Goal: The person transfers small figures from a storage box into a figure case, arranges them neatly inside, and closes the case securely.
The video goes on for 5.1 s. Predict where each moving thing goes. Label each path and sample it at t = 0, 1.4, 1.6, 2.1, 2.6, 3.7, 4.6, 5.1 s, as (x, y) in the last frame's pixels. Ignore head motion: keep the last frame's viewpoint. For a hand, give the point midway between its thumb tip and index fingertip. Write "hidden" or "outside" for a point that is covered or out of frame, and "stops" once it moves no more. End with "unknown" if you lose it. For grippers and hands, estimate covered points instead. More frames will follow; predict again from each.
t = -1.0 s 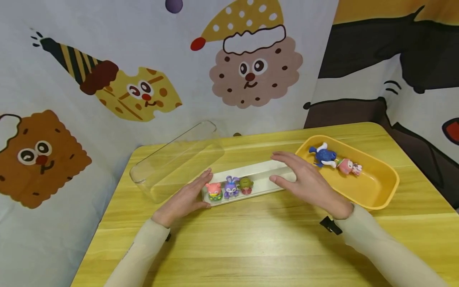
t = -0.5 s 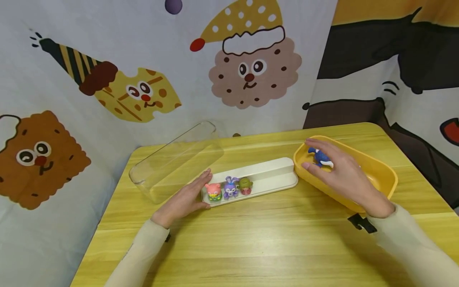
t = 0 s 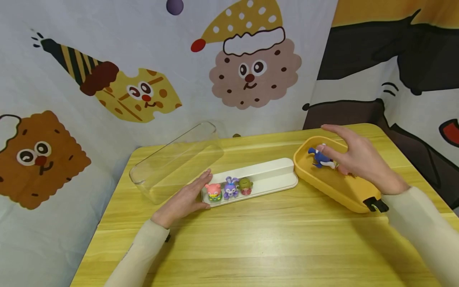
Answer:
blue big-eared figure: (323, 158) (324, 157) (324, 157) (322, 157) (321, 159) (326, 148) (323, 142) (311, 147)
right hand: (323, 137) (317, 157) (317, 159) (317, 160) (318, 161) (324, 149) (323, 141) (315, 146)

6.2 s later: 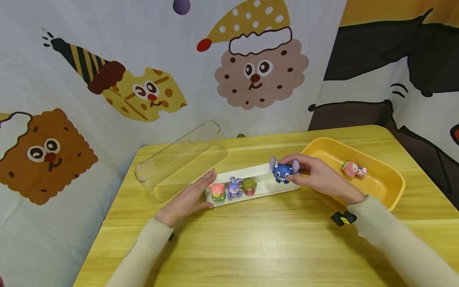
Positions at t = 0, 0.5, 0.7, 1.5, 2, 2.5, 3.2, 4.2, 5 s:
blue big-eared figure: (284, 172) (273, 182) (271, 184) (273, 182) stops
right hand: (286, 172) (275, 181) (273, 183) (275, 182) (277, 181) (274, 182) (271, 182) (279, 172) (318, 158)

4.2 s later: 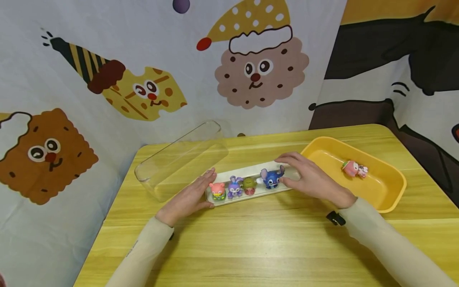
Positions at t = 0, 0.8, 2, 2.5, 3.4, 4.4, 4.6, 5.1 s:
pink strawberry-hat figure: (354, 169) (354, 169) (354, 169) (354, 169) (341, 170) stops
right hand: (279, 171) (319, 157) (350, 147) (348, 151) (341, 160) (338, 170) (337, 173) (338, 169)

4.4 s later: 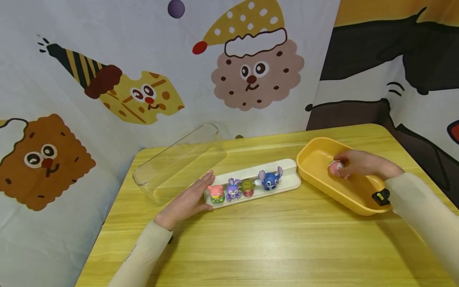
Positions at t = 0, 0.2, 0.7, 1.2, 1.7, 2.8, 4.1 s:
pink strawberry-hat figure: (337, 169) (335, 170) (336, 169) (337, 162) (327, 165) (295, 178) (295, 172)
yellow storage box: (349, 176) (349, 176) (349, 176) (349, 176) (349, 176) (349, 176) (356, 170)
right hand: (336, 170) (335, 173) (335, 169) (336, 160) (324, 166) (294, 179) (295, 174)

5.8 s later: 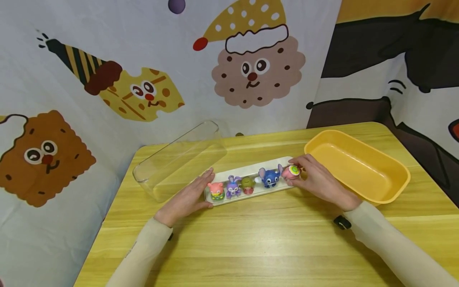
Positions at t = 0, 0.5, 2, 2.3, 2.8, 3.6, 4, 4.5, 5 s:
clear plastic case lid: (180, 160) (180, 160) (180, 160) (180, 160) (180, 160) (177, 156) (181, 150) (189, 149) (197, 149)
right hand: (291, 174) (298, 171) (271, 153) (261, 153) (254, 156) (249, 154) (241, 142) (237, 128) (244, 127)

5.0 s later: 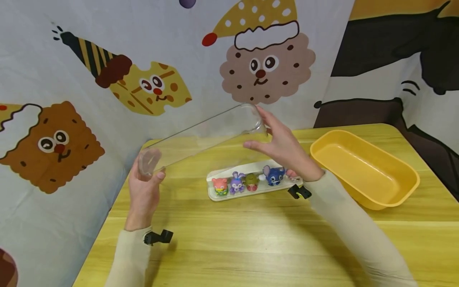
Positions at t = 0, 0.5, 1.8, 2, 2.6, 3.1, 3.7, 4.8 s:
clear plastic case lid: (203, 144) (218, 148) (255, 159) (256, 161) (256, 162) stops
left hand: (160, 159) (173, 159) (207, 162) (209, 163) (211, 164) (214, 165) stops
right hand: (250, 124) (269, 130) (304, 147) (305, 149) (301, 150) (300, 152) stops

